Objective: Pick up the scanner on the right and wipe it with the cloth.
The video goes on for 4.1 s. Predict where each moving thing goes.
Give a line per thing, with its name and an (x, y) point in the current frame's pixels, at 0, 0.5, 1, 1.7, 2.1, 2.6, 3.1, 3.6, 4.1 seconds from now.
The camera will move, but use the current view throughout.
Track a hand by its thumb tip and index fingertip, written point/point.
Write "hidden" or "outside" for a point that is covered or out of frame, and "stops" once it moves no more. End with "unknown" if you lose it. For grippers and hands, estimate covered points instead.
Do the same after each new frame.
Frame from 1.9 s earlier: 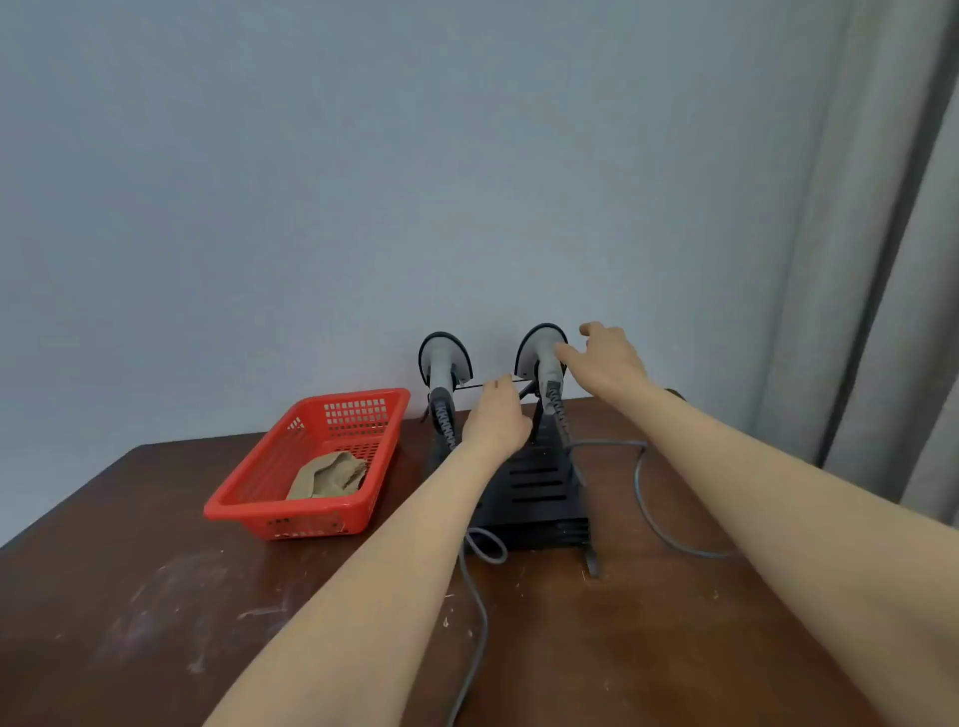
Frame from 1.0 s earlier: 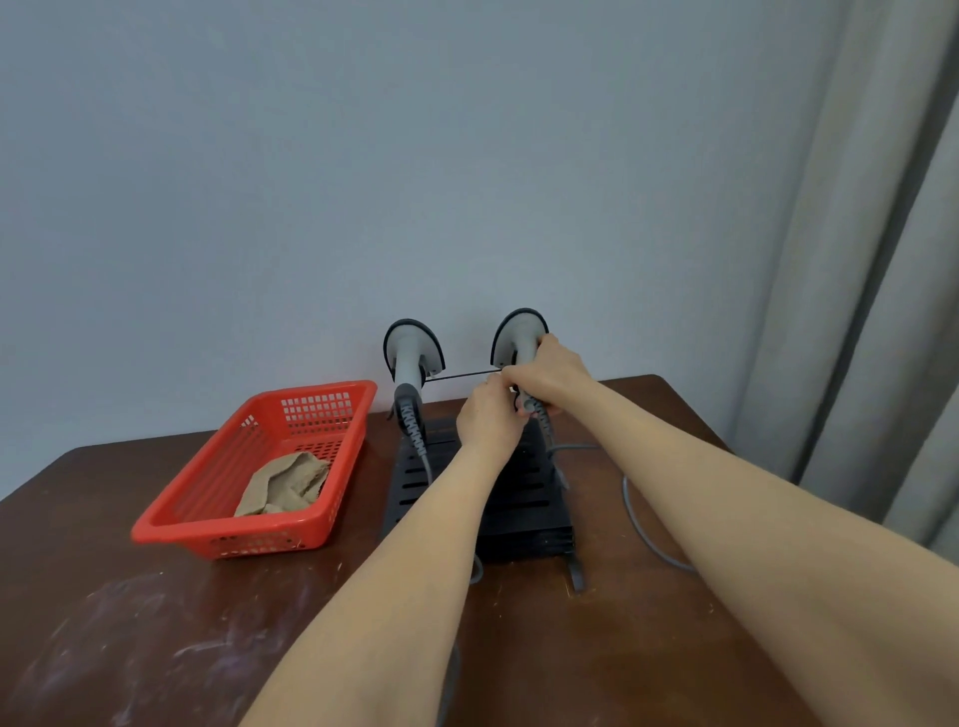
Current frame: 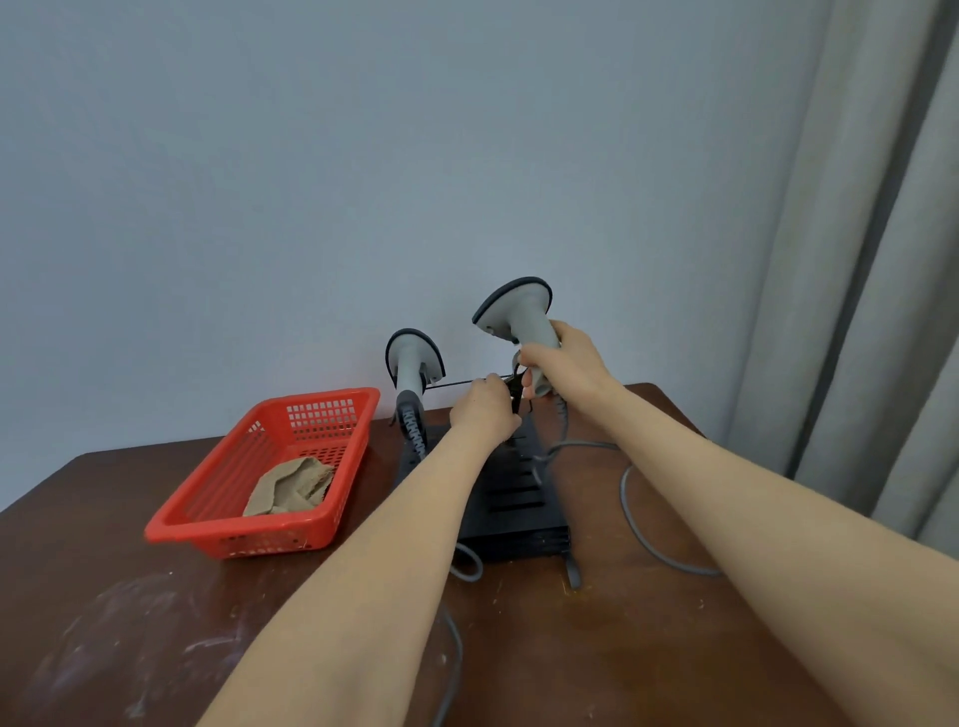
gray barcode scanner: (530, 325) (525, 341) (509, 388) (507, 423) (497, 438) (496, 441) (486, 442) (476, 443) (462, 443)
left hand: (515, 414)/(494, 391) (496, 353)/(485, 376) (449, 345)/(479, 396) (445, 379)/(478, 437) (319, 419)/(338, 406) (272, 417)/(310, 411) (247, 399)/(337, 402) (258, 394)/(341, 400) (246, 392)/(334, 397)
right hand: (525, 361)/(524, 348) (535, 379)/(527, 375) (528, 445)/(503, 414) (480, 409)/(471, 455) (472, 429)/(466, 468) (469, 432)/(460, 471) (458, 439)/(462, 474) (445, 443)/(438, 477) (431, 446)/(444, 477)

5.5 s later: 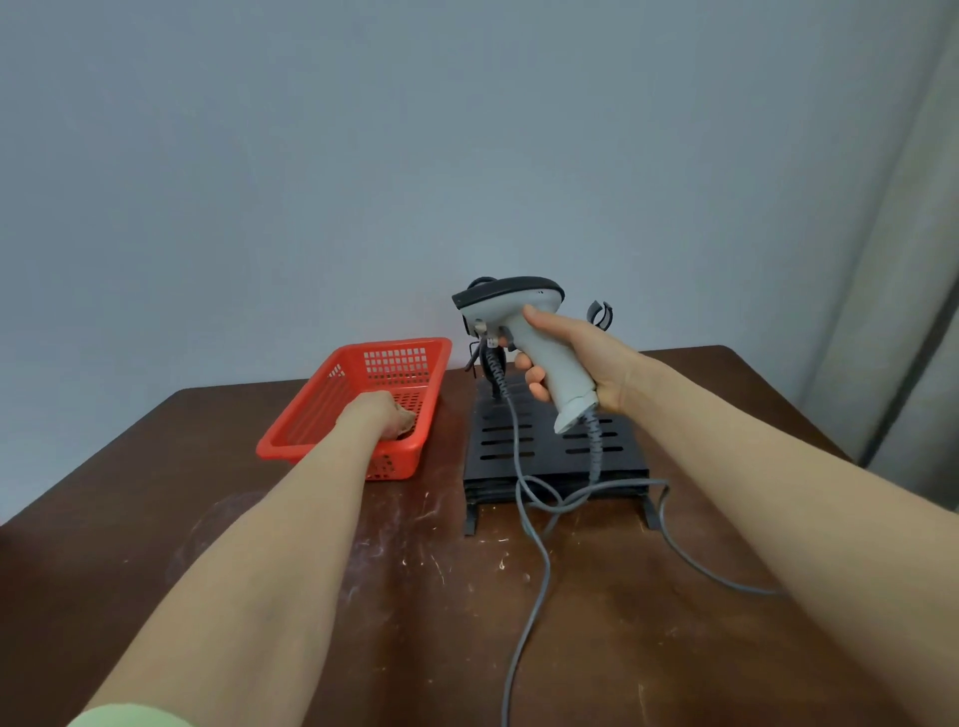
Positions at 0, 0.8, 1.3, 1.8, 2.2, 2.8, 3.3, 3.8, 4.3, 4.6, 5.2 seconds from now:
gray barcode scanner: (533, 333) (644, 357) (705, 345) (720, 348) (722, 337) (722, 332) (734, 327) (738, 331) (759, 327) (765, 315) (749, 309)
beige cloth: hidden (664, 308) (810, 340) (821, 390) (832, 403) (824, 414) (838, 439) (839, 440) (750, 451) (738, 382) (779, 394)
left hand: (401, 420)/(383, 420) (545, 280)/(555, 252) (715, 350)/(724, 337) (730, 384)/(733, 358) (745, 388)/(773, 371) (754, 389)/(783, 381) (764, 410)/(801, 407) (761, 412)/(799, 404) (698, 405)/(721, 401) (641, 356)/(673, 347) (768, 333)/(727, 321)
right hand: (513, 311)/(504, 346) (674, 307)/(600, 362) (715, 334)/(699, 338) (731, 341)/(713, 356) (744, 335)/(708, 351) (734, 332)/(709, 351) (751, 318)/(727, 334) (750, 323)/(730, 342) (770, 298)/(729, 330) (758, 299)/(727, 316) (754, 282)/(709, 314)

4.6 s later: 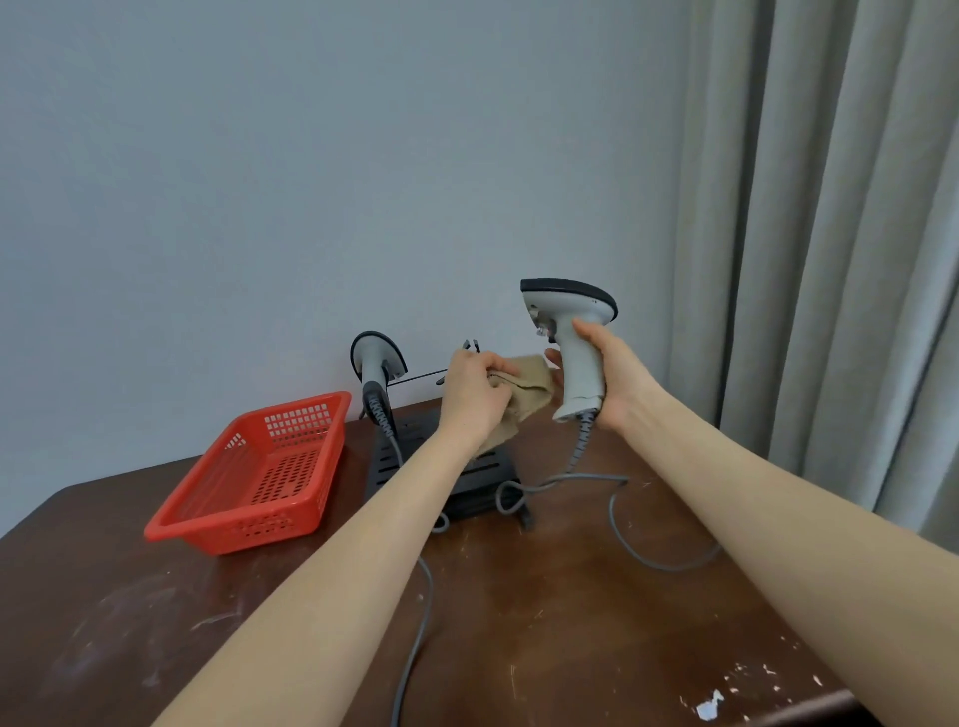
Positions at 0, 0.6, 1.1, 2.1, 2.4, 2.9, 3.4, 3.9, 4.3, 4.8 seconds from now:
gray barcode scanner: (577, 337) (562, 334) (557, 350) (538, 370) (519, 365) (522, 361) (523, 359) (534, 369) stops
beige cloth: (518, 394) (548, 398) (574, 401) (561, 360) (554, 389) (556, 386) (559, 403) (556, 359) (567, 349) (568, 370)
left hand: (493, 383)/(518, 371) (574, 351)/(553, 345) (569, 377)/(573, 370) (553, 416)/(555, 399) (542, 409)/(544, 392) (506, 341)/(548, 369) (504, 354)/(536, 379) (515, 365)/(545, 386) stops
right hand: (568, 325)/(553, 341) (560, 313)/(536, 341) (560, 364)/(551, 368) (554, 354)/(530, 345) (536, 386)/(523, 374) (539, 380)/(525, 368) (537, 401)/(525, 394) (561, 359)/(541, 344) (577, 343)/(561, 327) (566, 356)/(551, 338)

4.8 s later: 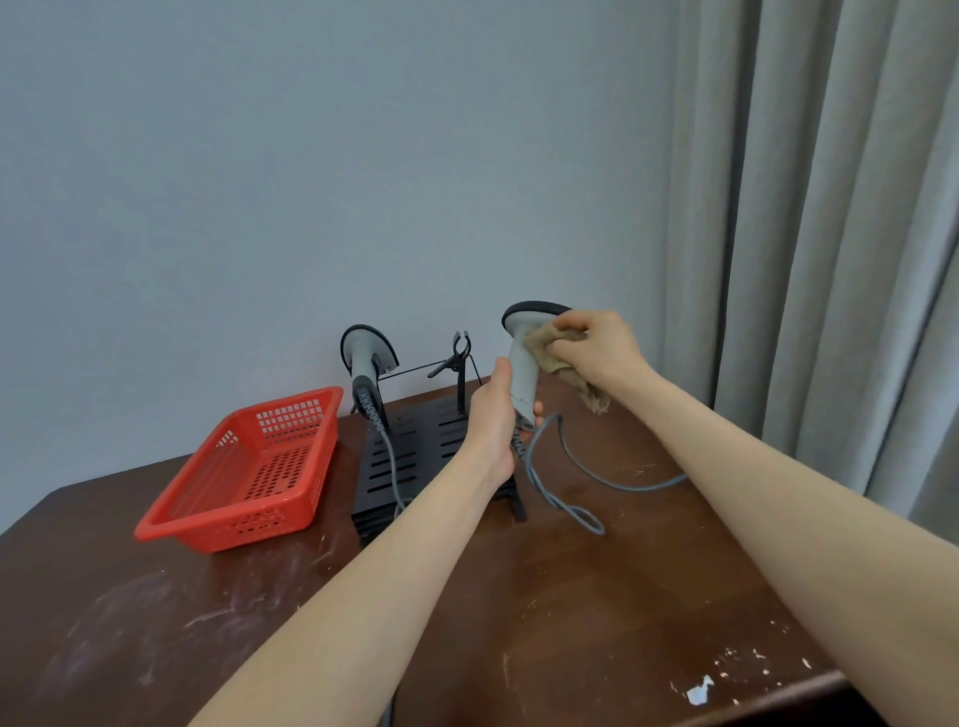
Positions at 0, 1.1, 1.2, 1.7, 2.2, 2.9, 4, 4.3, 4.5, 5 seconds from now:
gray barcode scanner: (524, 357) (515, 343) (516, 343) (512, 347) (518, 355) (514, 347) (518, 374) (517, 363) (506, 357) (505, 344)
beige cloth: (559, 360) (554, 392) (557, 365) (570, 374) (557, 410) (556, 377) (546, 380) (541, 422) (545, 352) (538, 364)
left hand: (504, 359)/(536, 381) (496, 361)/(529, 374) (497, 366)/(530, 377) (492, 385)/(523, 393) (499, 386)/(532, 401) (500, 362)/(535, 391) (474, 353)/(536, 373) (464, 356)/(527, 375) (491, 370)/(512, 385) (484, 365)/(517, 386)
right hand: (556, 346)/(541, 328) (530, 383)/(516, 370) (548, 353)/(534, 339) (556, 351)/(541, 347) (529, 397)/(521, 395) (545, 359)/(532, 351) (515, 347)/(500, 349) (494, 401)/(484, 398) (535, 332)/(529, 324) (524, 345)/(521, 330)

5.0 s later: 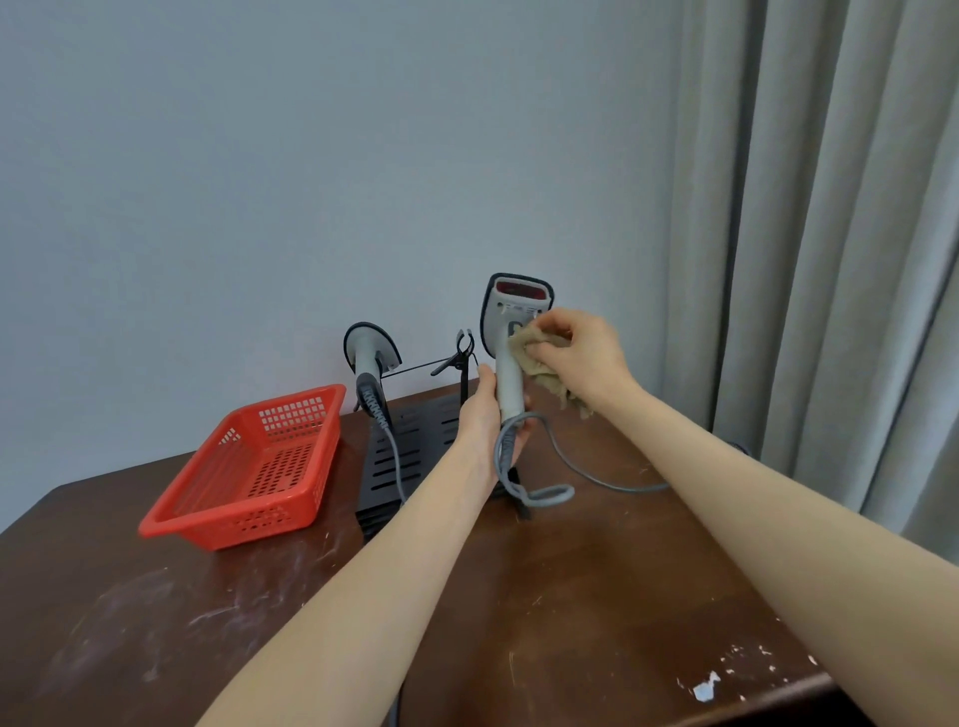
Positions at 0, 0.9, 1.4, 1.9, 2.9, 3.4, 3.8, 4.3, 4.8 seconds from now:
gray barcode scanner: (509, 342) (488, 352) (490, 369) (506, 397) (513, 409) (511, 402) (508, 403) (514, 398) (515, 395)
beige cloth: (542, 361) (556, 425) (576, 395) (564, 329) (532, 351) (525, 345) (589, 387) (553, 372) (539, 347)
left hand: (488, 363)/(521, 383) (488, 348)/(523, 364) (499, 376)/(518, 383) (488, 372)/(530, 399) (501, 384)/(536, 416) (500, 377)/(535, 412) (496, 376)/(527, 414) (503, 370)/(533, 408) (506, 365)/(531, 404)
right hand: (529, 342)/(526, 328) (527, 404)/(532, 405) (566, 370)/(556, 365) (560, 333)/(548, 337) (529, 353)/(514, 348) (520, 349)/(504, 347) (576, 356)/(564, 351) (524, 349)/(523, 342) (533, 343)/(517, 340)

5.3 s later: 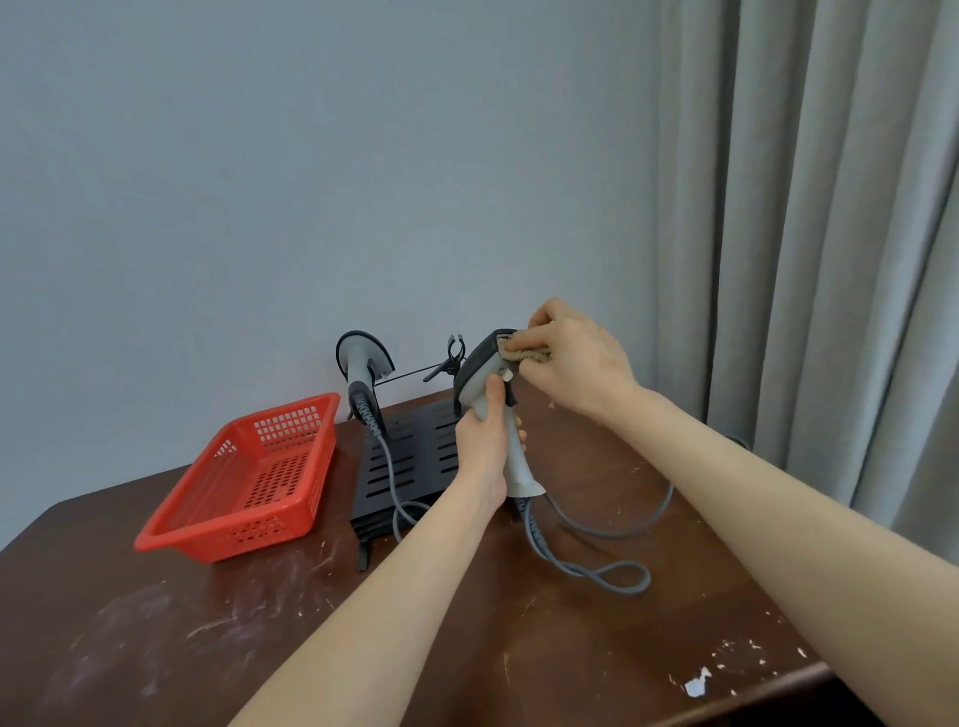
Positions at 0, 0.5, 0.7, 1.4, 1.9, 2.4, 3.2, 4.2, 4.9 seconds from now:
gray barcode scanner: (503, 399) (505, 405) (506, 405) (508, 405) (507, 404) (516, 405) (519, 404) (533, 402) (539, 405)
beige cloth: (526, 354) (532, 359) (527, 355) (544, 351) (539, 351) (549, 354) (553, 353) (576, 360) (574, 353)
left hand: (493, 373)/(515, 406) (496, 378)/(523, 415) (498, 377)/(525, 415) (501, 376)/(525, 420) (499, 376)/(523, 420) (511, 377)/(529, 414) (512, 376)/(533, 415) (529, 375)/(547, 415) (534, 378)/(554, 416)
right hand: (519, 347)/(499, 344) (534, 348)/(512, 349) (524, 349)/(506, 345) (542, 340)/(529, 338) (540, 343)/(524, 342) (545, 340)/(531, 351) (556, 347)/(533, 355) (578, 350)/(553, 356) (574, 344)/(556, 343)

